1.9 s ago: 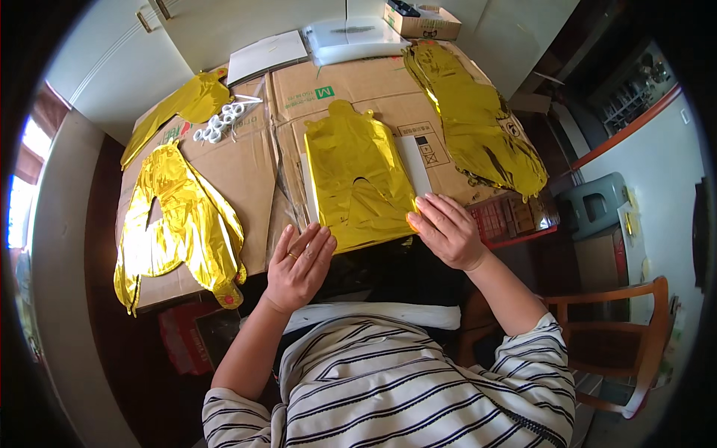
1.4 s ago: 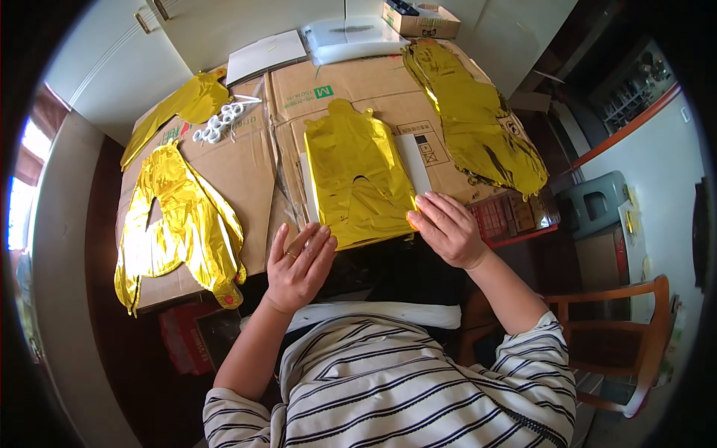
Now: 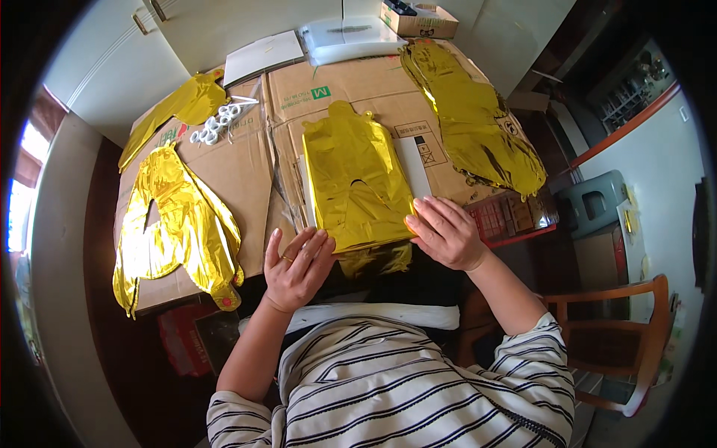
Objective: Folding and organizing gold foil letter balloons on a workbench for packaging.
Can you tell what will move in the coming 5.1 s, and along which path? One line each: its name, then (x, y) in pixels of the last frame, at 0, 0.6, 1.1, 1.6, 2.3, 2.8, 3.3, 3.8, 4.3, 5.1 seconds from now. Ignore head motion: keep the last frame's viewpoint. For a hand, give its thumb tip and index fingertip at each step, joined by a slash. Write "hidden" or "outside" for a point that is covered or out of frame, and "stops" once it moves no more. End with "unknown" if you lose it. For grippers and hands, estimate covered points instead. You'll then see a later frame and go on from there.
right hand: (415, 238)/(411, 216) (418, 227)/(413, 214) (421, 225)/(411, 214) (426, 222)/(416, 204) (421, 227)/(411, 211) stops

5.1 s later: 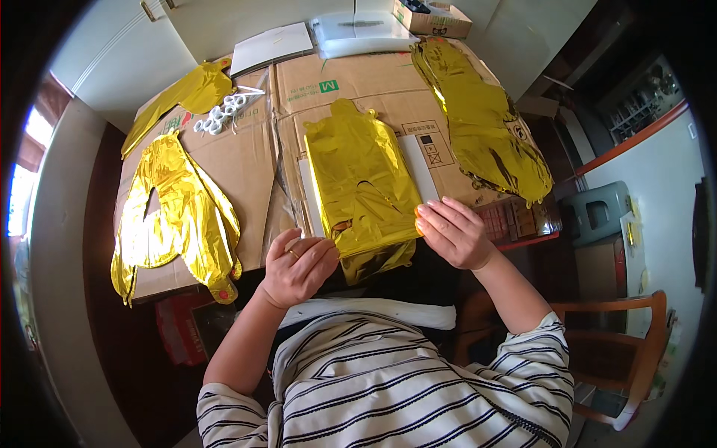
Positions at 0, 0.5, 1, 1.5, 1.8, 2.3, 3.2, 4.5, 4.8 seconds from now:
folded gold foil letter balloon: (362, 181) (368, 191) (378, 190) (371, 199) (373, 198) (358, 132) (348, 170) (346, 176) (350, 176)
white backing card: (366, 179) (373, 193) (381, 191) (373, 203) (373, 201) (367, 189) (358, 172) stops
left hand: (331, 256)/(335, 251) (331, 253)/(334, 251) (329, 254)/(296, 214) (368, 276)/(349, 245) (369, 274)/(370, 246) (322, 146)/(338, 125) (303, 201)/(324, 176) (341, 255)/(332, 202) (319, 258)/(324, 234)
right hand: (425, 229)/(423, 219) (434, 232)/(433, 224) (446, 218)/(444, 210) (440, 228)/(441, 222) (444, 217)/(444, 211) (446, 124)/(444, 114) (421, 220)/(414, 211) (420, 225)/(413, 215) (420, 227)/(414, 218)

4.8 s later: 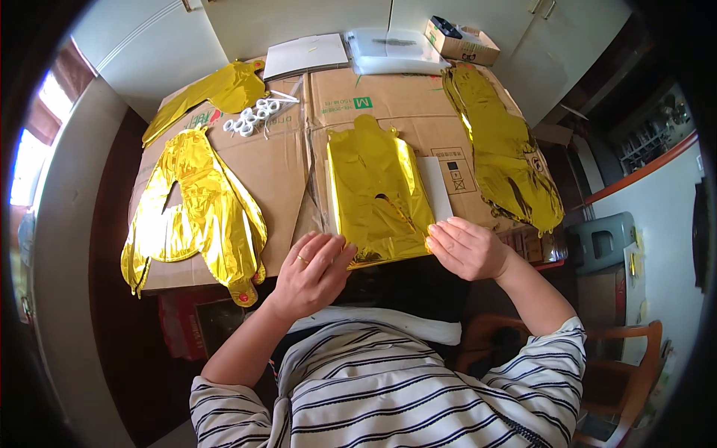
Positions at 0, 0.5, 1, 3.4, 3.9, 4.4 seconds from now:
white backing card: (387, 196) (387, 196) (387, 196) (473, 187) (485, 171) (482, 171)
right hand: (441, 249)/(436, 239) (441, 252)/(435, 242) (434, 263)/(434, 236) (532, 208)/(526, 210) (541, 191)/(543, 199) (404, 242)/(403, 221)

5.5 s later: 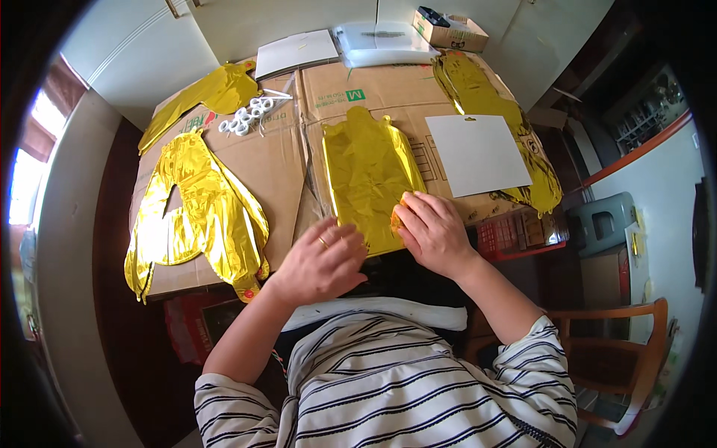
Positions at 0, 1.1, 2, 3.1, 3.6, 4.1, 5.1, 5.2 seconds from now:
left hand: (361, 276)/(362, 251) (347, 264)/(359, 250) (342, 254)/(356, 240) (341, 271)/(363, 245) (350, 266)/(365, 238) (400, 217)/(418, 199) (381, 234)/(374, 186) (375, 237)/(367, 187)
right hand: (402, 229)/(399, 207) (409, 256)/(404, 238) (396, 248)/(391, 235) (399, 259)/(386, 237) stops

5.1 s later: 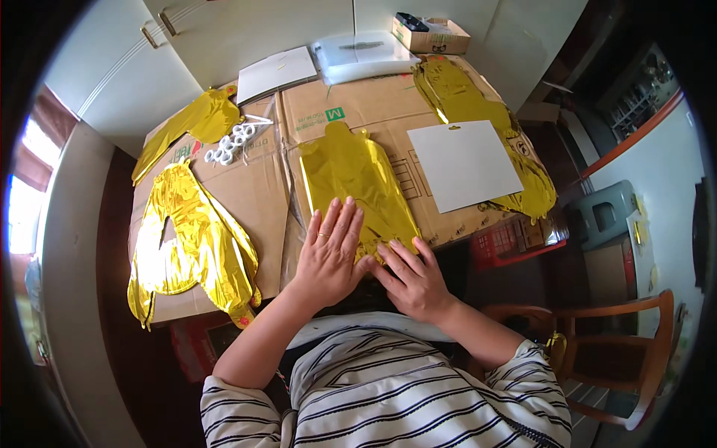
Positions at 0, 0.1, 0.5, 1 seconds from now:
left hand: (369, 256)/(357, 209) (363, 259)/(351, 210) (380, 251)/(356, 195) (389, 245)/(359, 197)
right hand: (387, 283)/(375, 264) (387, 283)/(374, 263) (387, 284)/(374, 266) (404, 247)/(397, 230)

